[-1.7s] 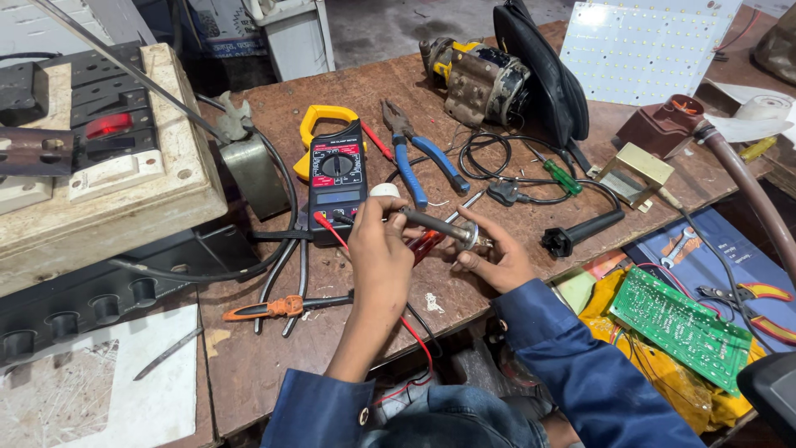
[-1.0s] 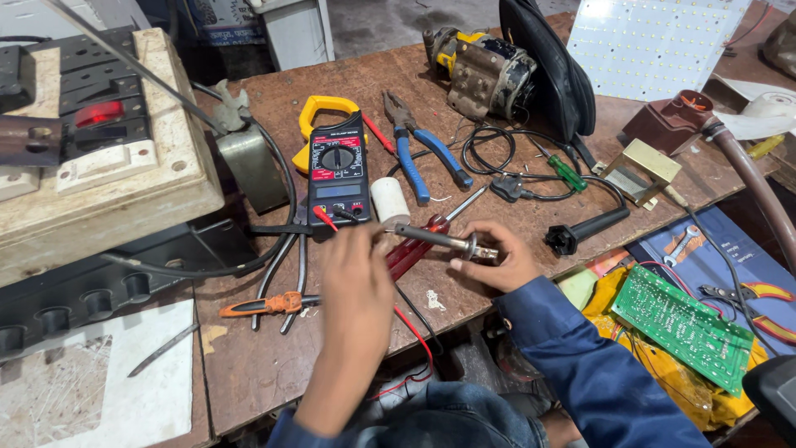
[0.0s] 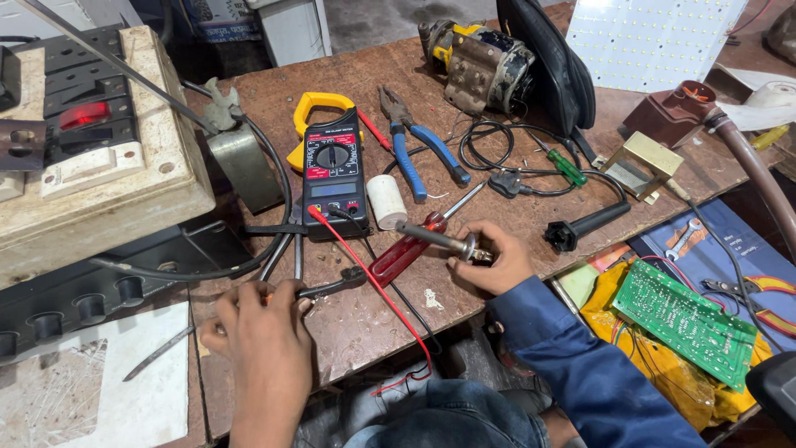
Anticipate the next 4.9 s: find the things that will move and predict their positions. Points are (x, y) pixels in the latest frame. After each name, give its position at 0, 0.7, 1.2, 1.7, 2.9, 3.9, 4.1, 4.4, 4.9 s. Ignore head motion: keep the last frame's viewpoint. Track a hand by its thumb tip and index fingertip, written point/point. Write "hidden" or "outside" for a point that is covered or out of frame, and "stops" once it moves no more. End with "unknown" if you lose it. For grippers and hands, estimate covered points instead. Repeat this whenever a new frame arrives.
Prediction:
small metal file with orange handle: (296, 295) (391, 266) (409, 270) (402, 257) (420, 274) (429, 295) (417, 286) (438, 289) (402, 271)
left hand: (296, 317)/(294, 291) (391, 276)/(380, 276) (426, 303)/(413, 250) (402, 289)/(400, 234) (411, 311)/(412, 251) (429, 315)/(422, 295) (418, 305)/(413, 280) (424, 339)/(439, 277) (404, 304)/(405, 265)

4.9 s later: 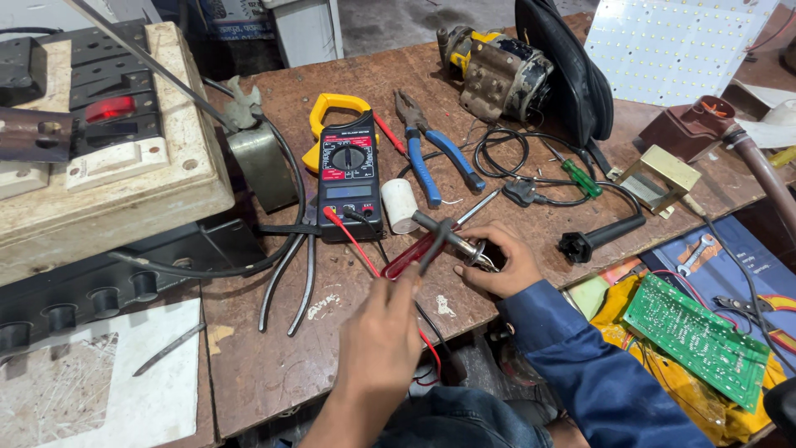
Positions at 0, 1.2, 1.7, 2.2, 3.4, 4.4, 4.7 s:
small metal file with orange handle: (412, 276) (400, 263) (418, 277) (411, 275) (414, 280) (419, 285) (442, 293)
left hand: (411, 309)/(414, 270) (406, 310)/(403, 257) (412, 322)/(411, 263) (415, 318)/(409, 265) (409, 319)/(410, 270) (420, 330)/(418, 275) (436, 332)/(437, 281)
right hand: (461, 271)/(464, 239) (462, 272)/(463, 240) (465, 268)/(467, 237) (463, 264)/(478, 226) (468, 264)/(468, 236) (465, 265)/(471, 234) (465, 265)/(473, 229)

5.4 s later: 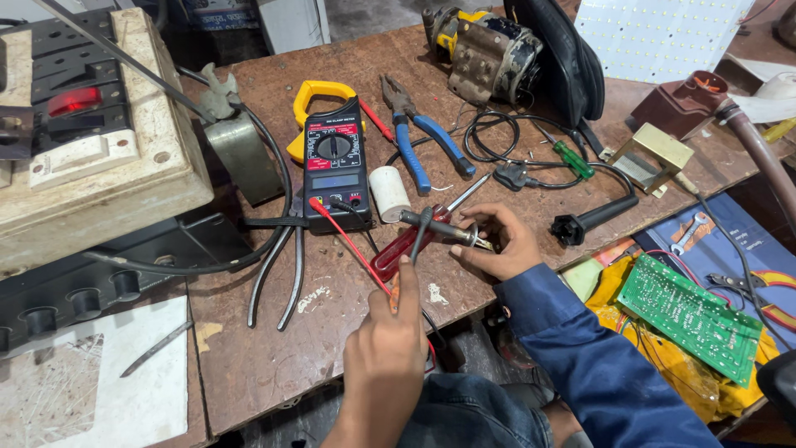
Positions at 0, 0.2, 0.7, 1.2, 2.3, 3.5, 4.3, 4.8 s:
small metal file with orange handle: (405, 271) (427, 272) (398, 262) (391, 254) (394, 266) (424, 267) (390, 250) (414, 260)
left hand: (410, 323)/(402, 265) (428, 318)/(423, 264) (405, 301)/(396, 251) (399, 287)/(392, 245) (396, 297)/(394, 250) (417, 303)/(420, 250) (397, 291)/(391, 244) (410, 305)/(411, 251)

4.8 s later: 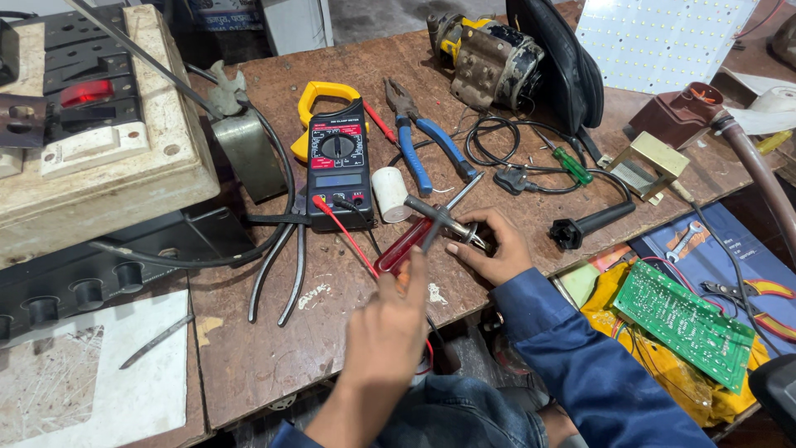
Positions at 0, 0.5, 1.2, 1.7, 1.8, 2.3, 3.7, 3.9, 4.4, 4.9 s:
small metal file with orange handle: (413, 261) (411, 260) (430, 268) (430, 267) (429, 266) (433, 267) (433, 268) (433, 268) (430, 267) (417, 265)
left hand: (408, 306)/(410, 253) (408, 302)/(409, 246) (423, 314)/(426, 256) (425, 307)/(427, 254) (424, 306)/(426, 252) (422, 302)/(426, 249) (431, 307)/(430, 256) (430, 310)/(430, 255) (429, 312)/(427, 257) (417, 309)/(414, 257)

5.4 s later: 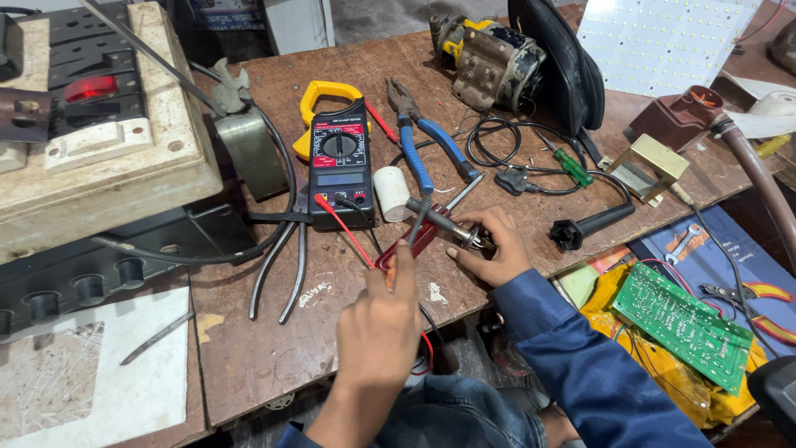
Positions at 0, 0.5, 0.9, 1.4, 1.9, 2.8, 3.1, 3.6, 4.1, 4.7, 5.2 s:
small metal file with orange handle: (402, 255) (427, 272) (423, 267) (430, 272) (433, 270) (393, 253) (430, 270) (436, 269) (438, 271) (413, 258) (411, 258)
left hand: (402, 294)/(399, 245) (426, 311)/(425, 261) (422, 303)/(420, 256) (429, 307)/(426, 260) (425, 309)/(427, 258) (401, 283)/(395, 243) (429, 298)/(426, 256) (432, 301)/(432, 254) (433, 310)/(435, 260) (412, 301)/(412, 249) (410, 302)/(409, 249)
right hand: (452, 254)/(460, 222) (455, 253)/(464, 220) (454, 253)/(462, 221) (454, 253)/(463, 221) (457, 252)/(464, 223) (457, 251)/(466, 221) (458, 248)/(467, 220) (468, 241)/(470, 211) stops

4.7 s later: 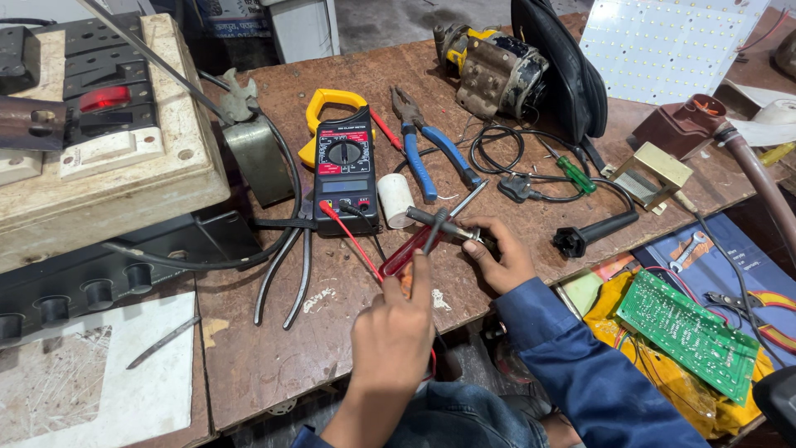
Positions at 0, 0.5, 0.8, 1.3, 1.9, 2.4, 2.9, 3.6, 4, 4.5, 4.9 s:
right hand: (466, 244)/(467, 225) (468, 242)/(469, 222) (467, 242)/(468, 215) (463, 249)/(472, 214) (464, 248)/(474, 212) (465, 245)/(475, 211) (465, 250)/(480, 219) (487, 244)/(496, 227) stops

